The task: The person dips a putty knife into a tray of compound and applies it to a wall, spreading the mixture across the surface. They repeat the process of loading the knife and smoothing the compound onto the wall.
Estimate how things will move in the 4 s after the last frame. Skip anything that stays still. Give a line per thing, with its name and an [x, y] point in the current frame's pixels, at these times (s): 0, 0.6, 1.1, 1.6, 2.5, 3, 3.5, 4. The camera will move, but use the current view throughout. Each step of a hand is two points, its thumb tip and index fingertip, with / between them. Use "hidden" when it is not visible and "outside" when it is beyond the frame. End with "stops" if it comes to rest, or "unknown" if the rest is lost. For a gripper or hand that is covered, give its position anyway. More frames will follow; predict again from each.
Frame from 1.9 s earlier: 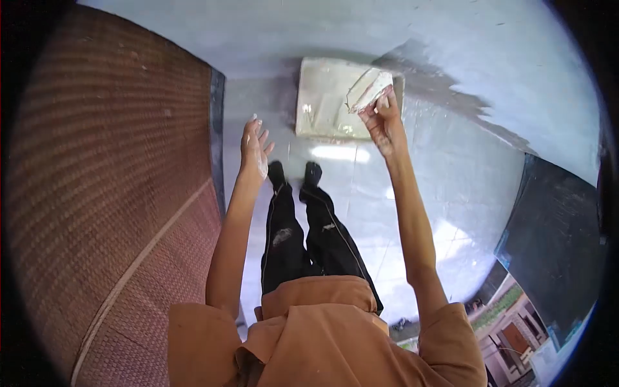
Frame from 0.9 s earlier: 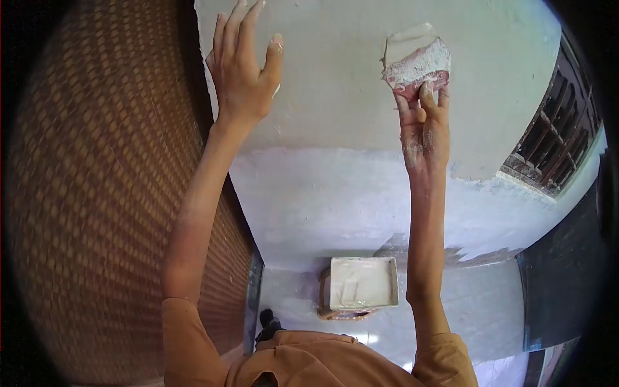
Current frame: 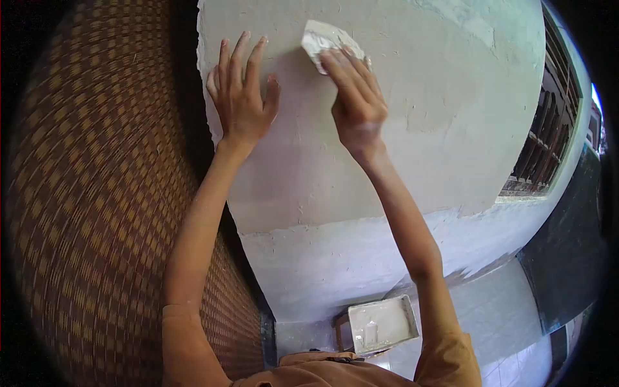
red putty scraper: [334, 48] [330, 92] [391, 29] [318, 23] [401, 52] [358, 32] [320, 58] [377, 58]
left hand: [272, 78]/[267, 41] [268, 64]/[258, 32] [266, 60]/[255, 24] [265, 56]/[257, 21] [266, 58]/[257, 21] [263, 58]/[254, 20] [265, 56]/[258, 18] [258, 58]/[257, 21]
right hand: [341, 80]/[326, 55] [344, 120]/[326, 102] [413, 26]/[417, 15] [345, 8]/outside [418, 49]/[423, 41] [382, 21]/[386, 12] [345, 53]/[355, 38] [399, 57]/[402, 47]

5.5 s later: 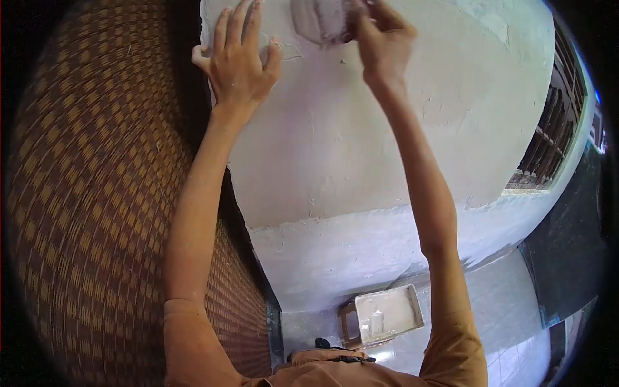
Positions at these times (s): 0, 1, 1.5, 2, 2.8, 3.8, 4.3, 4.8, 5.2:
red putty scraper: [327, 18] [415, 64] [422, 45] [424, 39] [412, 53] [325, 38] [421, 142] [402, 294] [383, 330]
left hand: [276, 44]/[252, 4] [279, 43]/[250, 6] [274, 45]/[251, 6] [274, 44]/[266, 2] [275, 44]/[248, 7] [280, 43]/[251, 5] [305, 126]/[277, 84] [348, 322]/[336, 313] [356, 345]/[352, 346]
right hand: [356, 7]/outside [435, 68]/[440, 56] [445, 52]/[447, 41] [446, 47]/[447, 37] [435, 57]/[439, 46] [353, 29]/[357, 17] [447, 137]/[449, 124] [411, 290]/[410, 282] [387, 327]/[384, 324]

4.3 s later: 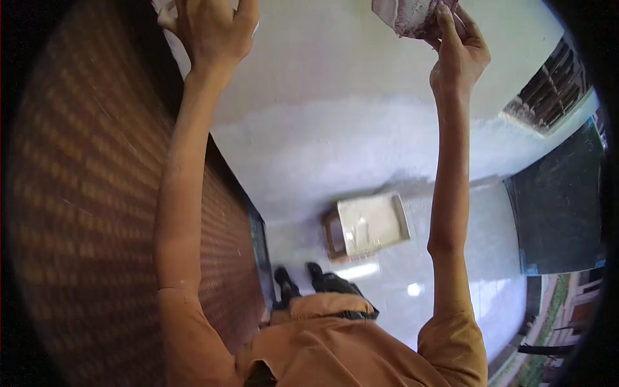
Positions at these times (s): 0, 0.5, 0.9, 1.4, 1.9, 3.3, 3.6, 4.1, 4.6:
red putty scraper: [411, 15] [388, 201] [367, 241] [356, 246] [357, 249] [433, 137] [446, 62] outside outside
left hand: outside [329, 230]/[316, 221] [340, 258]/[337, 259] [341, 258]/[340, 259] unknown
right hand: [445, 11]/[446, 3] [398, 197]/[397, 189] [371, 238]/[369, 235] [359, 243]/[356, 240] [362, 245]/[358, 243] [453, 147]/[440, 131] [475, 82]/[454, 62] outside outside

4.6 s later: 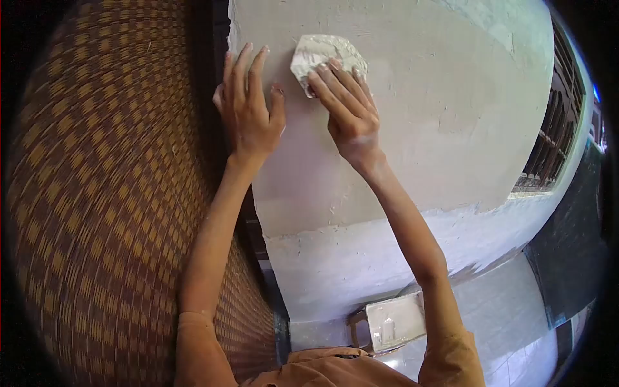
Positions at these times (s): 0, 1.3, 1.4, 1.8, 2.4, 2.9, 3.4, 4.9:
red putty scraper: [327, 65] [374, 35] [404, 31] [385, 26] [406, 57] [437, 69] [357, 42] [464, 82]
left hand: [277, 83]/[265, 49] [257, 83]/[245, 46] [254, 84]/[241, 47] [263, 85]/[250, 44] [267, 93]/[252, 52] unknown
right hand: [333, 98]/[313, 74] [398, 32]/[406, 19] [422, 25]/[427, 10] [413, 15]/[418, 2] [428, 56]/[431, 42] [464, 71]/[464, 56] [402, 42]/[406, 29] [485, 96]/[489, 85]

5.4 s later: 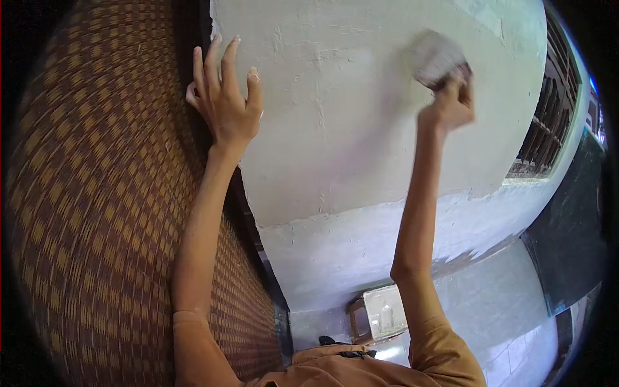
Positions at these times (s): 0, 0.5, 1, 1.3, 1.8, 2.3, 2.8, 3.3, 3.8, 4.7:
red putty scraper: [440, 61] [422, 53] [327, 29] [431, 46] [438, 58] [409, 50] [414, 53] [353, 54] [341, 32] [404, 67]
left hand: [255, 72]/[239, 39] [254, 70]/[238, 37] [253, 69]/[239, 37] [258, 73]/[243, 40] [253, 81]/[238, 46] [257, 80]/[242, 46] [255, 80]/[240, 47] [253, 79]/[239, 46] [254, 74]/[239, 42] [266, 89]/[250, 56]
right hand: [454, 67]/[459, 59] [439, 61]/[443, 51] [351, 18]/[355, 10] [455, 50]/[452, 39] [453, 64]/[454, 54] [426, 53]/[429, 44] [435, 58]/[439, 47] [378, 53]/[390, 41] [365, 29]/[371, 19] [426, 69]/[433, 60]

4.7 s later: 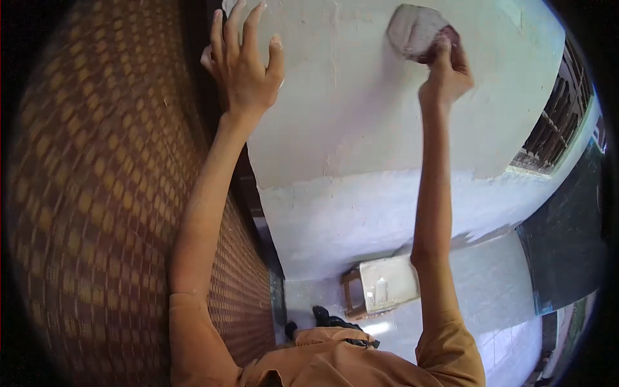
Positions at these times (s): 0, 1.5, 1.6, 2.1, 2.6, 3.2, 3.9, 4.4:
red putty scraper: [421, 35] [375, 304] [375, 304] [375, 307] [380, 300] [400, 259] [423, 114] [333, 36]
left hand: [280, 39]/[267, 5] [358, 311]/[353, 315] [358, 311]/[353, 315] [358, 310]/[353, 314] [358, 310]/[354, 314] [361, 269]/[350, 260] [299, 109]/[263, 63] [271, 34]/[251, 7]
right hand: [443, 40]/[450, 33] [379, 301]/[375, 299] [379, 301]/[376, 299] [380, 305]/[377, 302] [382, 296]/[378, 295] [411, 260]/[406, 253] [446, 134]/[433, 115] [343, 66]/[328, 40]

